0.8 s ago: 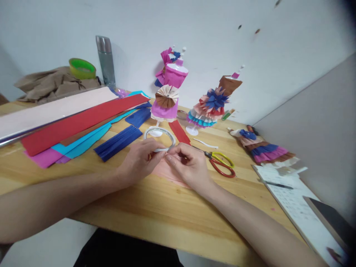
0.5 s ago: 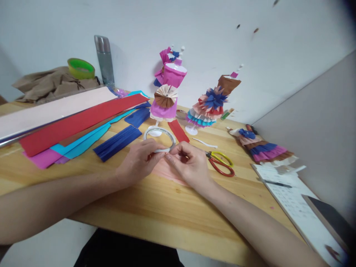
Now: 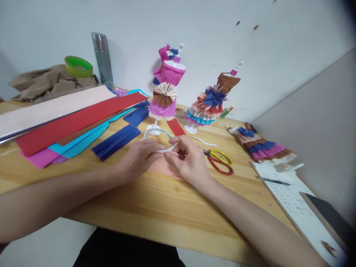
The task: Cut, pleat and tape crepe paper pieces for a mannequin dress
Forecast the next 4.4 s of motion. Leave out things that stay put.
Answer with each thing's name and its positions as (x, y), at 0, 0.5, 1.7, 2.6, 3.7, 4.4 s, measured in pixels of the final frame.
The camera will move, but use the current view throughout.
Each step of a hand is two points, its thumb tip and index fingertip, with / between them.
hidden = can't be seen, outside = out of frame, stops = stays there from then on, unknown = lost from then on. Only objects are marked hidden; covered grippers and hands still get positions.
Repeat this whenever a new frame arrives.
white tape roll: (160, 140) (170, 128) (162, 145) (156, 142) stops
pale pink crepe paper piece: (166, 167) (166, 167) (169, 169) (167, 162) (166, 170) (167, 174)
left hand: (165, 153)/(166, 153) (165, 149)/(160, 132) (165, 152)/(162, 158) (160, 149)/(149, 160) stops
right hand: (167, 153)/(168, 149) (176, 141)/(175, 142) (167, 153)/(164, 153) (169, 152)/(173, 153) (167, 154)/(169, 160) (164, 156)/(165, 158)

